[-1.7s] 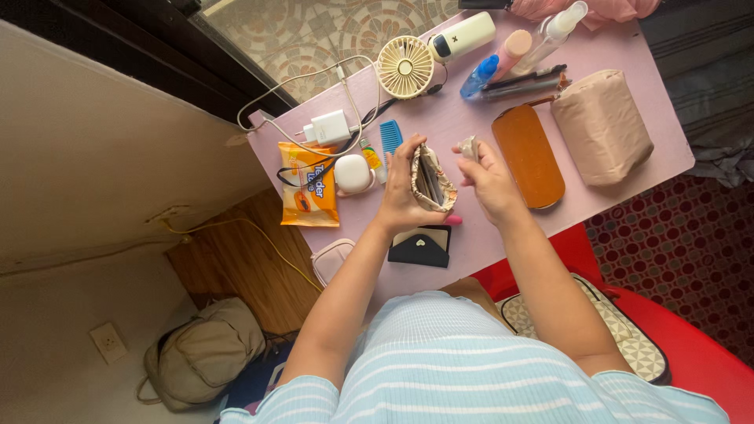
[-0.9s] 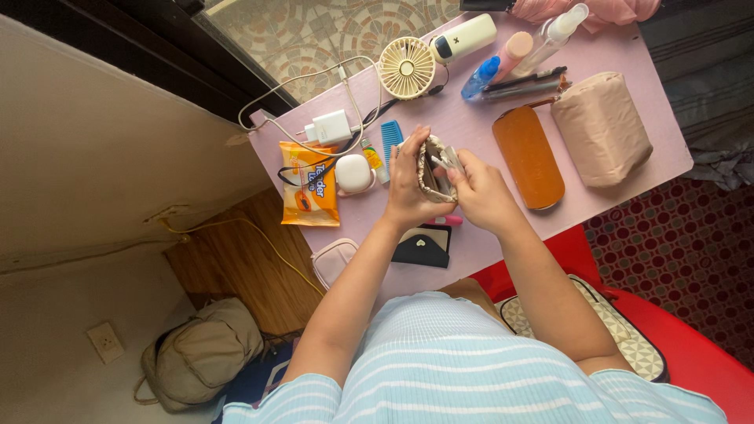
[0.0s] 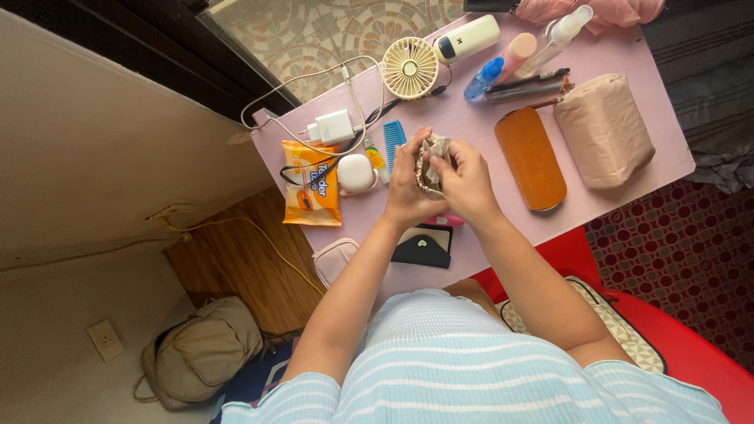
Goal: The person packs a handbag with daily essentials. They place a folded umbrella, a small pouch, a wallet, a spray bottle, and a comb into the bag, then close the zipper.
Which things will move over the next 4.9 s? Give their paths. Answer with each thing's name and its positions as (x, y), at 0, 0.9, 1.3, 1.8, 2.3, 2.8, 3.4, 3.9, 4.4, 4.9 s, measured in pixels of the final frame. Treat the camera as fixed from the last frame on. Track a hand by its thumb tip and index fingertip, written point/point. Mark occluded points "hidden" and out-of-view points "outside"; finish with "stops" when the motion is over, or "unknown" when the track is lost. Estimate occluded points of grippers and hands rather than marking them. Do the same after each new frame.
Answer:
cream patterned fabric pouch: (430, 166) (425, 163) (422, 160) (430, 165) (427, 164) (424, 165) (427, 163) (432, 170) (444, 167) (451, 149)
left hand: (455, 194)/(425, 133) (454, 198)/(424, 132) (457, 195)/(421, 130) (455, 197)/(418, 128) (453, 202)/(420, 130) (454, 204)/(424, 133) (451, 202)/(420, 131) (454, 201)/(420, 134) (463, 216)/(422, 120) (432, 155)/(414, 123)
right hand: (433, 157)/(427, 155) (427, 173)/(429, 174) (420, 165)/(424, 164) (441, 171)/(441, 160) (431, 188)/(429, 176) (423, 162)/(424, 158) (431, 189)/(423, 173) (453, 160)/(448, 152) (448, 172)/(444, 153) (477, 147)/(473, 130)

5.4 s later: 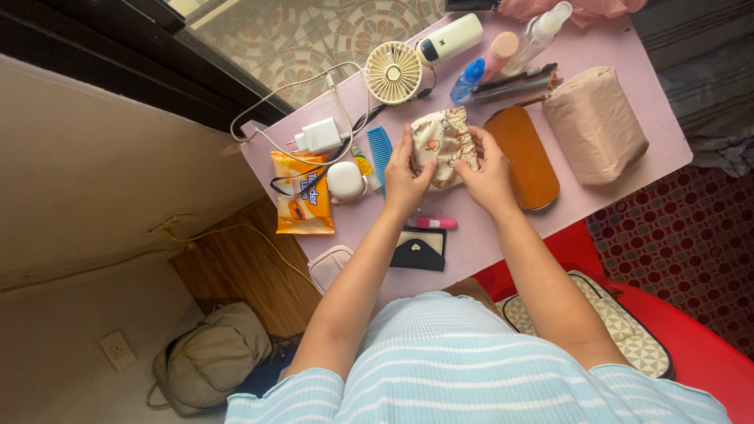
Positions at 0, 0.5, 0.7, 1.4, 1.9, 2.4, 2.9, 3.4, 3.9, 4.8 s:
pink lip balm tube: (437, 223) (437, 223) (437, 223) (417, 216) (377, 225) (348, 224) (348, 219) (349, 219) (355, 207) (357, 204)
small clear bottle with yellow label: (363, 165) (363, 165) (363, 165) (363, 165) (363, 165) (356, 166) (357, 170) (356, 208) (370, 200) (370, 200)
left hand: (435, 161)/(406, 125) (418, 166)/(403, 132) (403, 182)/(400, 162) (411, 245)/(399, 211) (392, 199)/(390, 194) (370, 199)/(360, 195) (367, 197)/(359, 197) (365, 198)/(358, 197) (373, 202)/(368, 199) (385, 209)/(382, 202)
right hand: (456, 161)/(469, 130) (463, 167)/(463, 158) (445, 201)/(443, 191) (432, 216)/(437, 203) (395, 218)/(397, 207) (377, 179)/(384, 165) (383, 182)/(387, 165) (375, 224)/(383, 212) (418, 206)/(421, 200) (413, 199)/(421, 198)

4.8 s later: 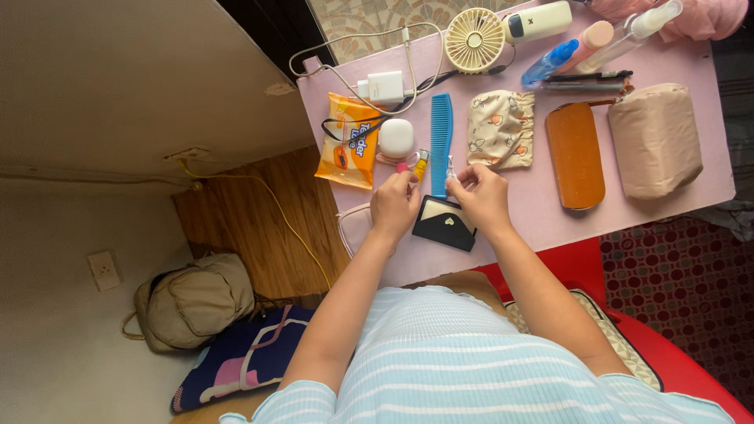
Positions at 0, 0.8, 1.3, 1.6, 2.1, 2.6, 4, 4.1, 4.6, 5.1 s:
small white bundled earphones: (451, 174) (429, 187) (424, 185) (427, 179) (430, 173) (421, 183) stops
black and cream card wallet: (445, 224) (445, 224) (441, 221) (450, 224) (478, 191) (465, 196) (517, 194) (518, 195) (514, 192) (515, 182)
small pink zip case: (356, 230) (356, 230) (356, 230) (356, 230) (356, 230) (375, 235) (463, 209) (466, 206) (478, 192) (490, 191)
left hand: (416, 187)/(415, 179) (421, 190)/(420, 184) (424, 191)/(423, 184) (421, 192)/(423, 184) (442, 186)/(435, 179) (379, 205)/(367, 188) (466, 181)/(460, 175) (475, 178)/(465, 174) (460, 160)/(452, 158) (474, 169)/(472, 161)
right hand: (448, 180)/(456, 181) (440, 194)/(450, 192) (441, 241)/(455, 200) (451, 242)/(470, 213) (475, 203)/(481, 171) (459, 206)/(467, 177) (534, 187)/(526, 187) (532, 187)/(526, 189) (515, 191)/(530, 170) (507, 199)/(526, 176)

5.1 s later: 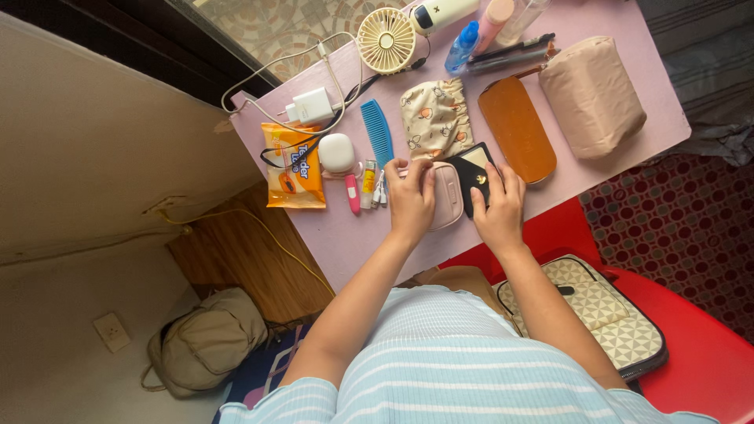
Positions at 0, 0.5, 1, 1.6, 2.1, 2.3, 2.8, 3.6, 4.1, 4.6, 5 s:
black and cream card wallet: (475, 177) (472, 171) (466, 170) (426, 196) stops
small pink zip case: (442, 196) (439, 190) (436, 191) (399, 217) stops
white charger with cable: (312, 106) (312, 106) (312, 106) (312, 106) (312, 106) (302, 123) (295, 120) (231, 148) (316, 222) (356, 246) (339, 261)
left hand: (432, 171)/(428, 163) (434, 234)/(430, 164) (433, 228)/(424, 161) (357, 162)/(336, 128) (306, 145)/(297, 129) (335, 146)/(315, 109) (334, 136)/(320, 104) (291, 149)/(254, 129) (354, 225)/(335, 192) (396, 244)/(372, 203) (382, 214)/(348, 173)
right hand: (474, 192)/(488, 166) (466, 209)/(481, 165) (463, 206)/(478, 161) (414, 177)/(411, 154) (350, 153)/(345, 139) (348, 136)/(349, 127) (363, 110)/(364, 106) (394, 103)/(391, 97) (481, 72)/(459, 53) (421, 114)/(414, 73) (403, 142)/(387, 132)

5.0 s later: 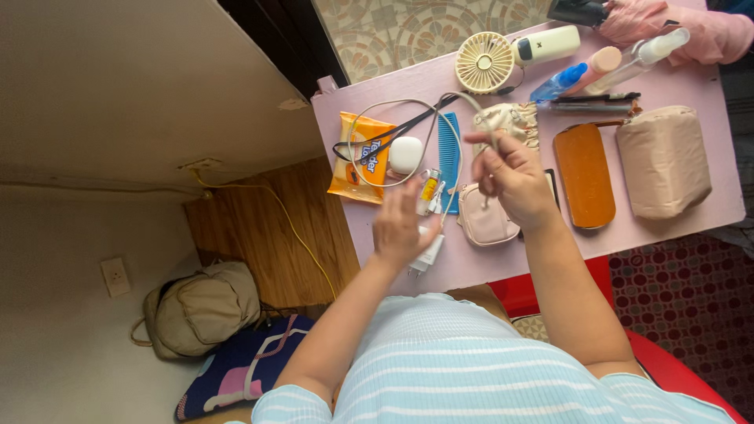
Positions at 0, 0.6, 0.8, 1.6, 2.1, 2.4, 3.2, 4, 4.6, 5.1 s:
white charger with cable: (426, 250) (422, 253) (424, 252) (427, 249) (427, 266) (426, 250) (429, 252) (422, 253) (424, 255) (458, 207)
left hand: (439, 218)/(417, 172) (431, 111)/(422, 113) (438, 135)/(432, 133) (440, 174)/(439, 165) (462, 197)/(477, 172) (462, 175)/(472, 169) (457, 131)/(449, 109) (464, 170)/(472, 157) (459, 174)/(457, 173) (466, 215)/(463, 201)
right hand: (488, 150)/(471, 138) (494, 185)/(476, 199) (510, 174)/(480, 171) (480, 198)/(450, 204) (544, 110)/(534, 81) (476, 145)/(466, 122) (586, 152)/(537, 113) (477, 144)/(485, 108) (510, 180)/(482, 192) (473, 153)/(476, 115)

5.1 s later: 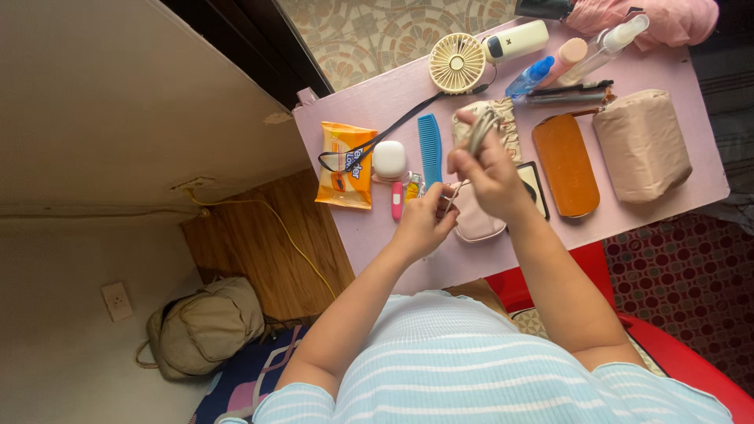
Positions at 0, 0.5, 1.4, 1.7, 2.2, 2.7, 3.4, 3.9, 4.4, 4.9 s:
white charger with cable: (445, 205) (424, 204) (438, 209) (435, 210) (430, 205) (439, 199) (428, 186) (423, 180) (426, 175) (425, 163)
left hand: (457, 213)/(453, 199) (447, 199)/(435, 198) (438, 214)/(444, 166) (443, 209)/(447, 185) (446, 204)/(433, 175) (438, 199)/(433, 170) (429, 182)/(417, 156) (422, 171)/(413, 159) (431, 171)/(412, 156) (433, 167)/(408, 152)
right hand: (456, 151)/(457, 113) (440, 192)/(460, 194) (479, 150)/(464, 177) (466, 154)/(457, 179) (446, 187)/(443, 166) (451, 181)/(454, 161) (443, 182)/(435, 183) (442, 183)/(438, 197) (440, 174)/(440, 185) (444, 177)/(439, 153)

